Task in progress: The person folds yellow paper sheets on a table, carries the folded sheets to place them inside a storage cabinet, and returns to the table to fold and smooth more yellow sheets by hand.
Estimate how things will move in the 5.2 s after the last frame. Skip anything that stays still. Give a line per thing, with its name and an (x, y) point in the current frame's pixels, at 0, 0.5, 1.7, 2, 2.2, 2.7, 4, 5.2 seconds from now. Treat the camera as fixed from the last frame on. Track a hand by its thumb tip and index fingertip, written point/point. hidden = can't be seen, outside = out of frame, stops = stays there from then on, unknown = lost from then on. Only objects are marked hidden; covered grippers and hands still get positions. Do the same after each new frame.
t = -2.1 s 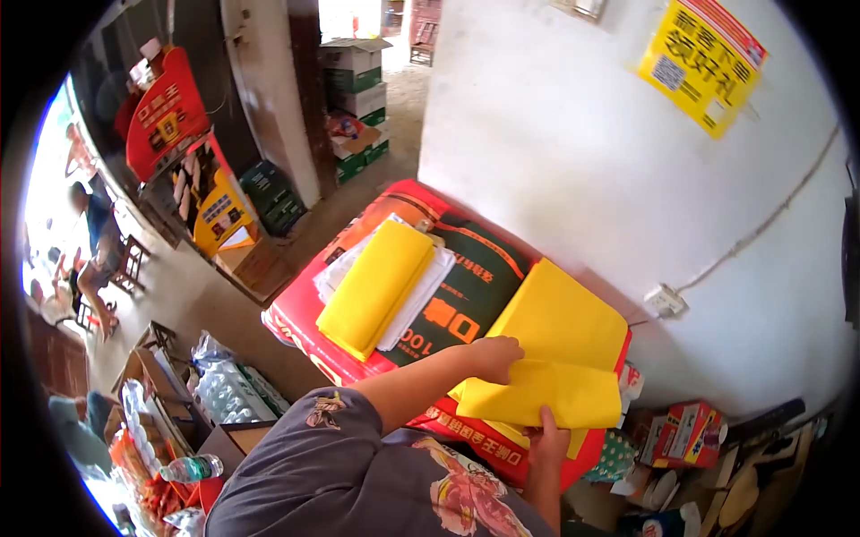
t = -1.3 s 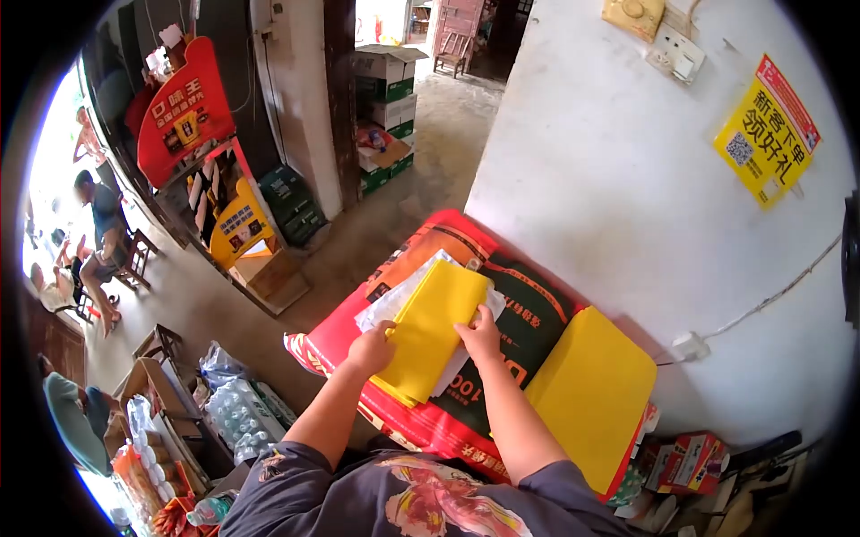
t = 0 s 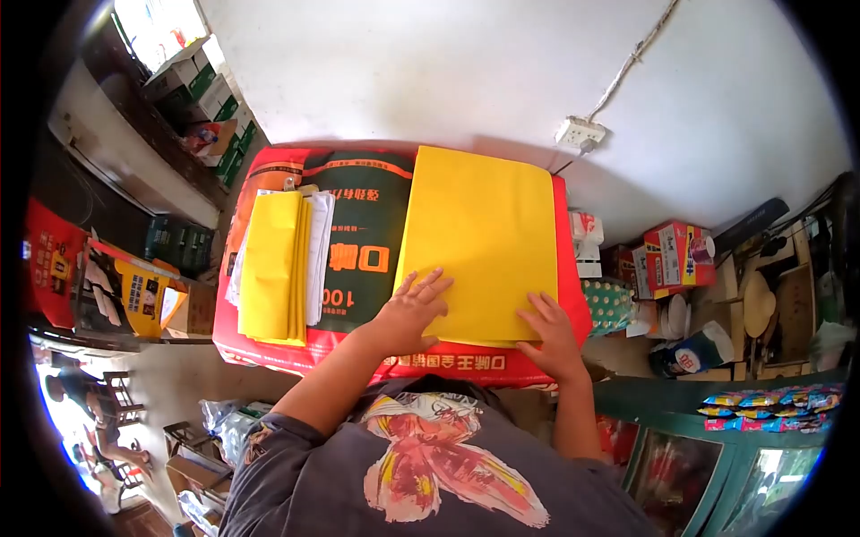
yellow paper sheet: (480, 246) (480, 246) (484, 231) (483, 239) (482, 241) (485, 238) (486, 228) (486, 219)
left hand: (436, 339)/(441, 318) (434, 338)/(433, 322) (419, 312)/(423, 287) (423, 312)/(423, 295) (422, 307)/(426, 292) (418, 239)/(408, 246) (476, 248)/(474, 220) (469, 249)/(471, 216)
right hand: (522, 344)/(523, 314) (523, 345)/(522, 316) (546, 311)/(549, 301) (542, 318)/(552, 293) (543, 318)/(548, 300) (552, 261)/(555, 267) (551, 240)/(556, 249) (461, 242)/(482, 208)

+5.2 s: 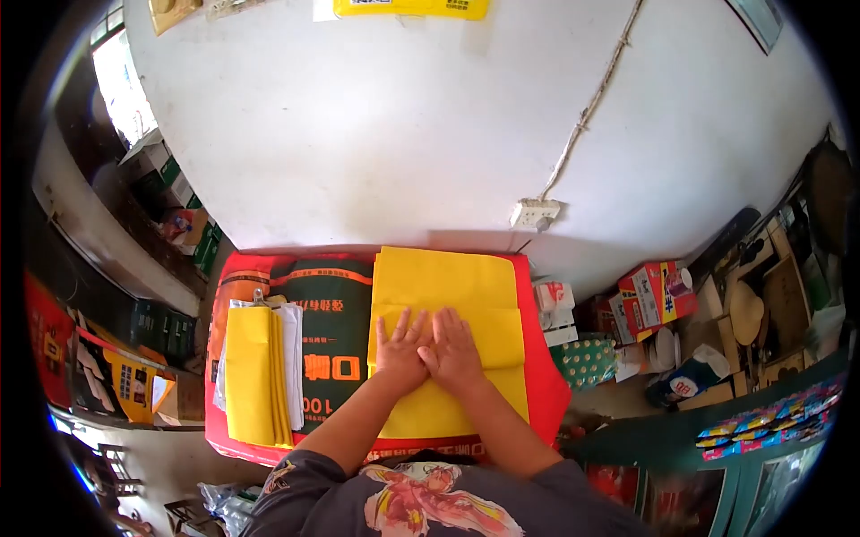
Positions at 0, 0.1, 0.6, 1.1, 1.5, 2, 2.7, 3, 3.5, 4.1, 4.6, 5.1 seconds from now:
yellow paper sheet: (447, 320) (448, 320) (442, 321) (437, 359) (436, 386) (442, 376) (437, 372) (442, 372) (436, 370) (426, 365) (429, 368) (398, 368)
left hand: (433, 354)/(432, 321) (434, 355)/(431, 321) (388, 367)/(391, 332) (368, 402)/(381, 382) (373, 405)/(381, 388) (375, 407)/(378, 394) (364, 386)/(351, 368) (428, 379)/(427, 348) (373, 377)/(356, 370) (363, 370)/(361, 368) (440, 363)/(436, 333) (434, 382)/(436, 344)
right hand: (423, 349)/(440, 314) (437, 350)/(455, 314) (468, 357)/(490, 316) (514, 409)/(503, 390) (507, 415)/(502, 399) (518, 397)/(516, 387) (510, 380)/(519, 379) (510, 379)/(519, 379) (507, 382)/(515, 379) (452, 408)/(458, 369) (448, 413)/(456, 369) (397, 371)/(410, 338)

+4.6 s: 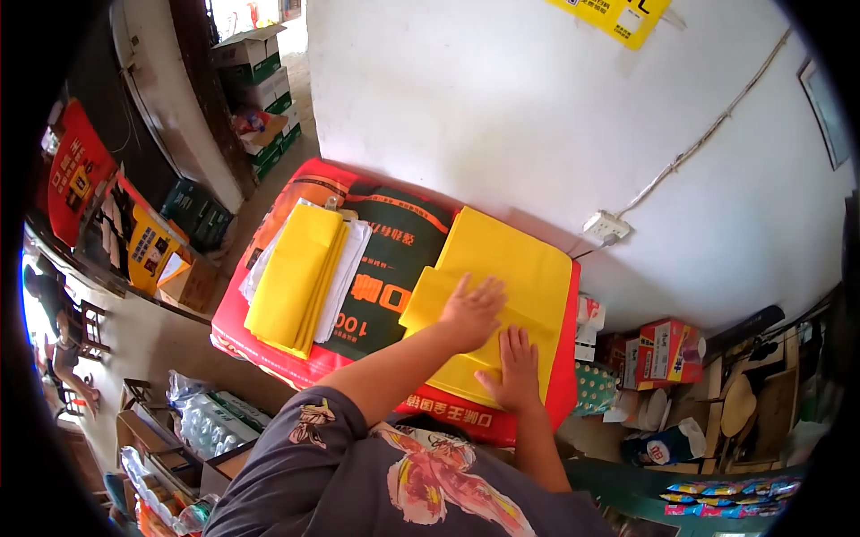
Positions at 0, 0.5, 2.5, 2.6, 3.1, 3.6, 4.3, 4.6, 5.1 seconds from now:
yellow paper sheet: (481, 322) (457, 311) hidden (472, 314) (465, 320) (472, 318) (487, 322) stops
left hand: (495, 321)/(500, 293) (478, 339)/(492, 305) unknown
right hand: (480, 372)/(504, 333) (457, 312)/(476, 289) unknown

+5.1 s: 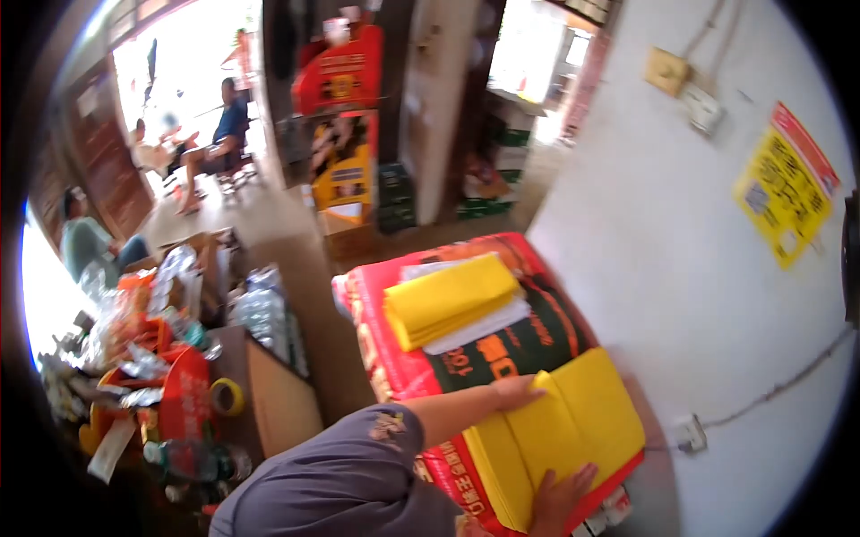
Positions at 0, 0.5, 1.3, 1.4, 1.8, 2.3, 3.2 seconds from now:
yellow paper sheet: (548, 436) (542, 437) (454, 291) (454, 293) (448, 289) (447, 281) (447, 281)
left hand: (547, 395)/(534, 378) (548, 379)/(546, 375) (411, 295)/(406, 286) (408, 299)/(401, 288) (392, 288)/(387, 269) (382, 293)/(383, 284) (400, 292)/(403, 291)
right hand: (551, 474)/(589, 464) (576, 486)/(602, 476) (461, 494)/(465, 487) (464, 476)/(470, 470) (467, 397)/(479, 387) (471, 392)/(487, 379) (474, 398)/(499, 385)

